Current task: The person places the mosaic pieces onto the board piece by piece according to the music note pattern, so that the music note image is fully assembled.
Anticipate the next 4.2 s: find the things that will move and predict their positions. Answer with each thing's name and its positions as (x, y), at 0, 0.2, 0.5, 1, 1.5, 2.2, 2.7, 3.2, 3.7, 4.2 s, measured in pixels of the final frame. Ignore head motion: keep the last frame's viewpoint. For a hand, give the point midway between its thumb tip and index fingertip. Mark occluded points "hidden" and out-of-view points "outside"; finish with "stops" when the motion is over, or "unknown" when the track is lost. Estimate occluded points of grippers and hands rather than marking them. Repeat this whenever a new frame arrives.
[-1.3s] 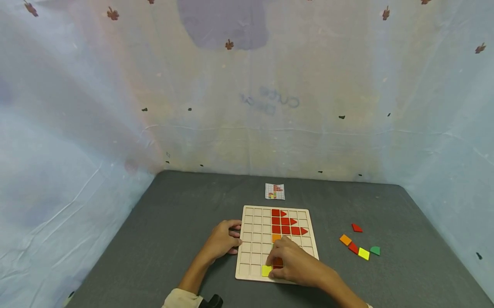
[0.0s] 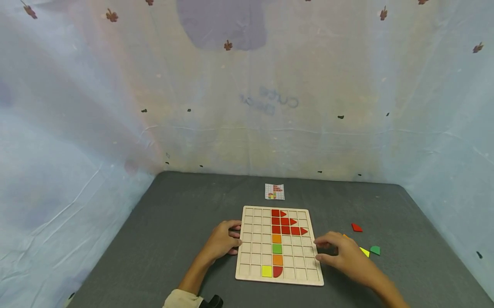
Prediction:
yellow square tile: (365, 252) (365, 252) (365, 252) (365, 252) (364, 253) (364, 252) (341, 248) (314, 249) (291, 251) (272, 255)
right hand: (311, 252) (323, 250) (340, 251) (357, 255) (361, 256) (361, 257) (340, 254) (311, 254) (288, 255) (270, 259)

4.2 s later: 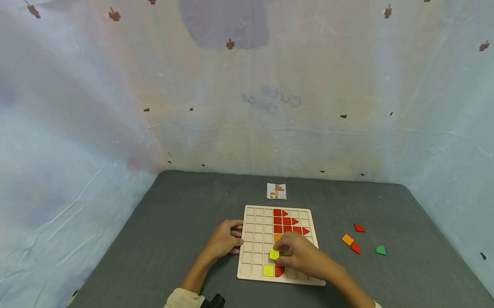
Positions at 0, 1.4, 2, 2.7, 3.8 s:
right hand: (271, 259) (279, 247) (304, 231) (328, 228) (341, 237)

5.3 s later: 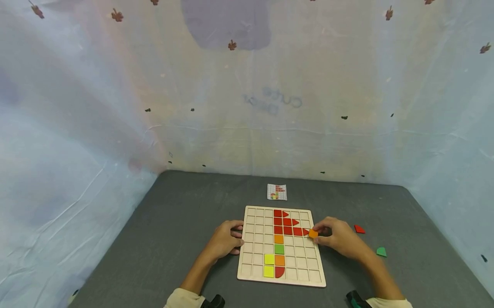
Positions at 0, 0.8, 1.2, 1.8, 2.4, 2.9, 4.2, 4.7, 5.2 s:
orange square tile: (313, 234) (277, 249) (266, 252) (260, 257) stops
right hand: (310, 238) (275, 252) (264, 255) (256, 260) (254, 261) (266, 256) (302, 247) (339, 245) (367, 249)

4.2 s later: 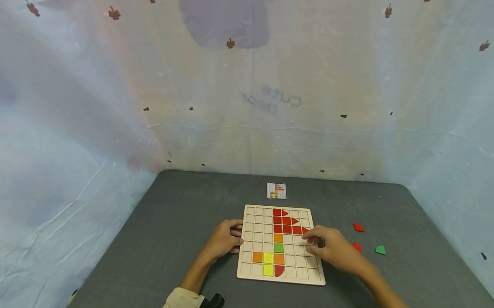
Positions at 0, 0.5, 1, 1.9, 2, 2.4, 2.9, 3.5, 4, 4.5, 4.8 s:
green quarter-circle tile: (381, 250) hidden hidden (377, 250) (376, 250) (376, 250) (362, 249) (329, 244) (304, 248) (286, 253) (276, 255)
right hand: (301, 245) (339, 243) (366, 247) (372, 250) (372, 250) (373, 254) (359, 252) (326, 248) (301, 251) (283, 256) (273, 258)

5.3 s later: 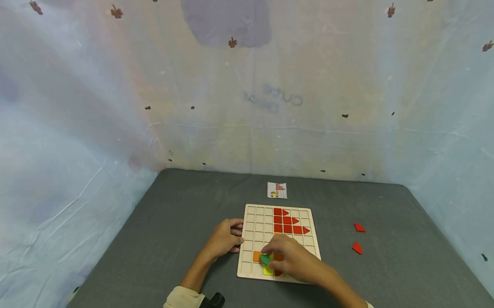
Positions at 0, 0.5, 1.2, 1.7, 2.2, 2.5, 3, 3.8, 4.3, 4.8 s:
green quarter-circle tile: (265, 259) (259, 266) stops
right hand: (261, 263) (255, 269) (254, 268) (271, 259) (298, 251) (313, 247) (335, 246) (353, 248) stops

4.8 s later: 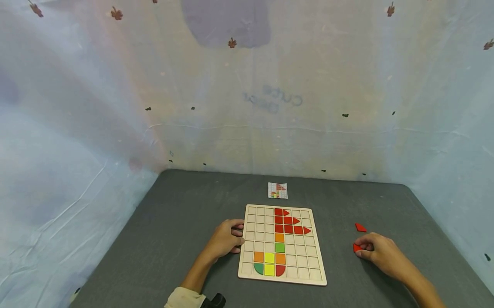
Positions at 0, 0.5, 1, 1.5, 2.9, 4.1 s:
red quarter-circle tile: (357, 248) (344, 244) (319, 240) (298, 239) (269, 246) (269, 247)
right hand: (353, 251) (339, 247) (314, 243) (293, 242) (265, 247) (296, 228)

